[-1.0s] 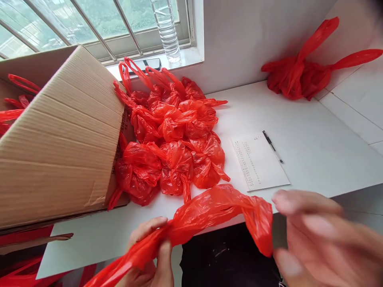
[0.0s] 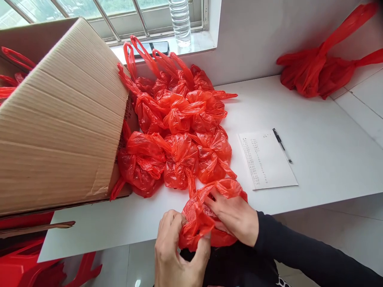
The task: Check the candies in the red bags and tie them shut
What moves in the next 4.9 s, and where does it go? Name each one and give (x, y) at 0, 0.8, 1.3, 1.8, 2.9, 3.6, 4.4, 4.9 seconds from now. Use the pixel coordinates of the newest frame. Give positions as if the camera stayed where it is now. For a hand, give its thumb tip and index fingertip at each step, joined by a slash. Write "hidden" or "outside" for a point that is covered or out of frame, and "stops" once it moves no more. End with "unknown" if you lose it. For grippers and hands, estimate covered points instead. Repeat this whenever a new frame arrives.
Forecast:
red plastic candy bag: (209, 214) (203, 210) (203, 211) (205, 212) (211, 205) (213, 205) (212, 214) (217, 217)
left hand: (198, 227)/(193, 239) (177, 222)/(176, 209) (183, 215)/(174, 197) (185, 216)/(183, 207) (186, 216)/(197, 209) (189, 217)/(198, 215) (189, 232)/(200, 213) (194, 230)/(204, 210)

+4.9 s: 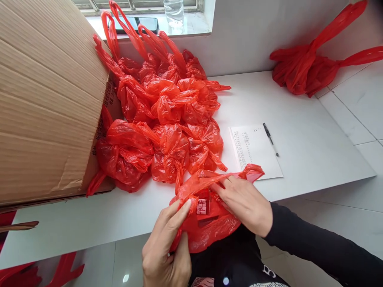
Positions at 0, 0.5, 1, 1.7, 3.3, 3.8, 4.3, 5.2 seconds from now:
red plastic candy bag: (206, 211) (206, 211) (208, 208) (207, 208) (206, 217) (201, 203) (209, 201) (206, 197)
right hand: (221, 196)/(214, 191) (218, 192)/(220, 196) (220, 193)/(217, 193) (225, 190)/(227, 195) (223, 247)/(220, 239) (213, 200)/(216, 200) (209, 190)/(212, 183) (205, 192)/(193, 180)

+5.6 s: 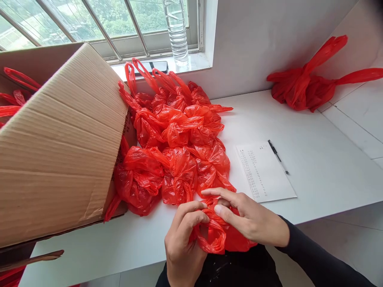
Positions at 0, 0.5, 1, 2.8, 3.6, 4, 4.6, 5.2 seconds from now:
red plastic candy bag: (223, 229) (223, 226) (222, 222) (215, 218) (213, 219) (213, 220) (219, 227) (208, 234)
left hand: (205, 219)/(209, 224) (202, 235)/(208, 237) (199, 246)/(192, 223) (180, 233)/(196, 229) (210, 221)/(212, 201) (210, 221)/(212, 201) (193, 231)/(201, 221) (169, 219)/(173, 212)
right hand: (216, 208)/(203, 201) (220, 204)/(219, 204) (238, 188)/(240, 193) (240, 199)/(227, 187) (220, 223)/(211, 202) (220, 222)/(210, 201) (248, 218)/(228, 222) (219, 241)/(213, 214)

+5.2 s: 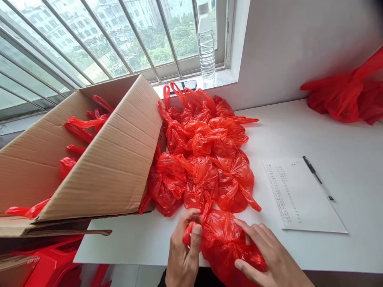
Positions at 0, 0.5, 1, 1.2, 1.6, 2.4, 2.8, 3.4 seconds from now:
red plastic candy bag: (229, 246) (229, 229) (229, 213) (198, 179) (198, 175) (197, 173) (200, 175) (188, 167)
knotted red plastic candy bag: (171, 172) (170, 178) (151, 200) (159, 179) (160, 169) stops
left hand: (193, 220)/(196, 214) (167, 191)/(167, 194) (138, 219)/(139, 220) (156, 201)/(146, 196) (207, 205)/(207, 186) (193, 179)/(184, 166) (197, 189)/(197, 172) (187, 140)/(186, 137)

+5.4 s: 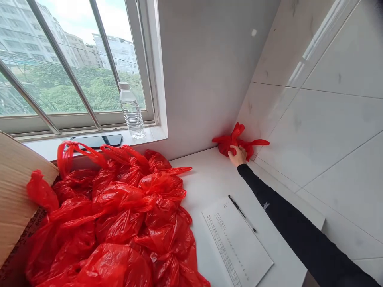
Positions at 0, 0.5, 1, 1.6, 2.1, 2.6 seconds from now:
small red plastic candy bag: (239, 151) (242, 147) (232, 235) outside outside outside
right hand: (227, 149)/(230, 146) (242, 140)/(244, 137) (246, 225)/(239, 205) outside outside outside

